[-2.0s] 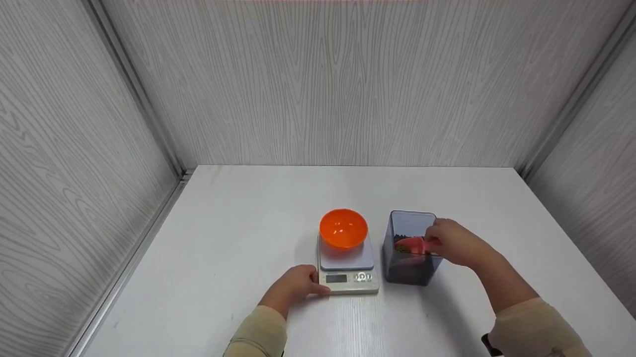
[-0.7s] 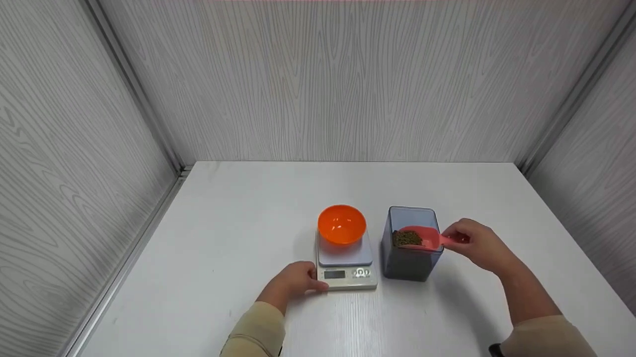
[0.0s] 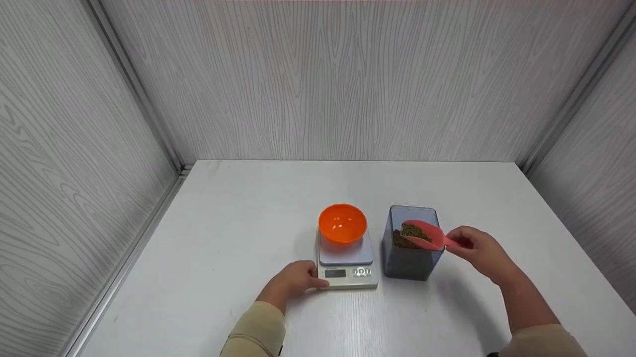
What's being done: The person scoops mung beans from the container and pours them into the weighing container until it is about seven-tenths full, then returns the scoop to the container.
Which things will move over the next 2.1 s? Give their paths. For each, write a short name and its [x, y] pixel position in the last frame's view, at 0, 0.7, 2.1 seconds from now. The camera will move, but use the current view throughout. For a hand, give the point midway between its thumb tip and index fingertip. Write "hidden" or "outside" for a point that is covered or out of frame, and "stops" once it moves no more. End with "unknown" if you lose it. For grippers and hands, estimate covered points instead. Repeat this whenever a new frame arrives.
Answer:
red plastic scoop: [429, 236] [409, 218] [374, 222]
right hand: [440, 238] [423, 219] [384, 219]

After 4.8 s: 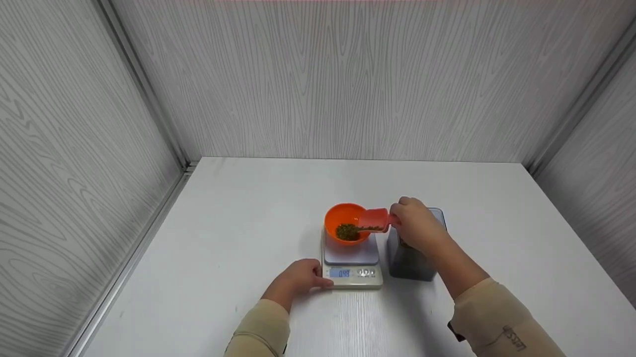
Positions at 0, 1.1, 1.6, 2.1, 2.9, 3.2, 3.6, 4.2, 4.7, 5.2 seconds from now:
red plastic scoop: [377, 219] [392, 210] [426, 210] [424, 227] [424, 239] [427, 243] [425, 244] [417, 244] stops
right hand: [386, 216] [405, 211] [442, 208] [438, 215] [427, 227] [430, 228] [431, 232] [422, 238] stops

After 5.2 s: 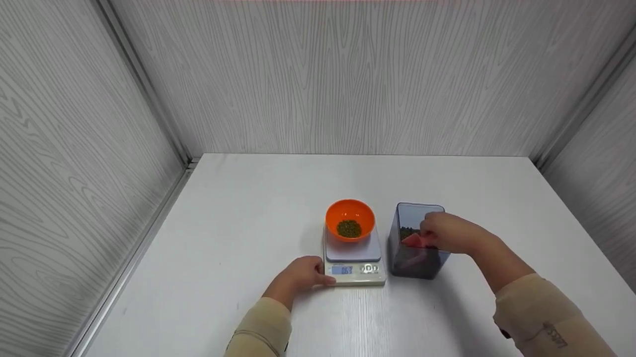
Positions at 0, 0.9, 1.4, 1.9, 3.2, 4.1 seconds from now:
red plastic scoop: [415, 241] [424, 236] [431, 235] [436, 234] [427, 215] [382, 212]
right hand: [420, 237] [434, 231] [442, 229] [451, 231] [439, 216] [395, 210]

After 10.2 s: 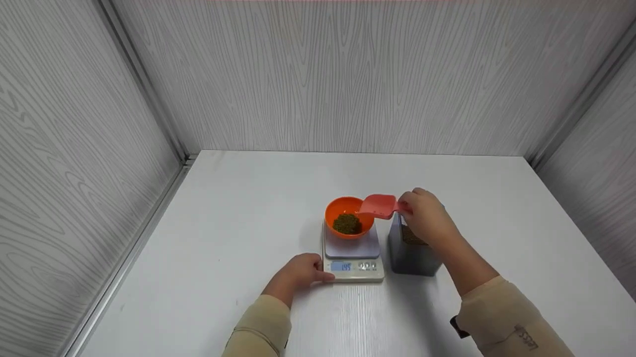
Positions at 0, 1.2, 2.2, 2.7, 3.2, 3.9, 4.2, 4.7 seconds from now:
red plastic scoop: [383, 206] [436, 209] [426, 229] [421, 232] [417, 237] [416, 238] [419, 236] [426, 236]
right hand: [394, 205] [453, 211] [439, 219] [432, 222] [422, 231] [420, 233] [424, 229] [436, 231]

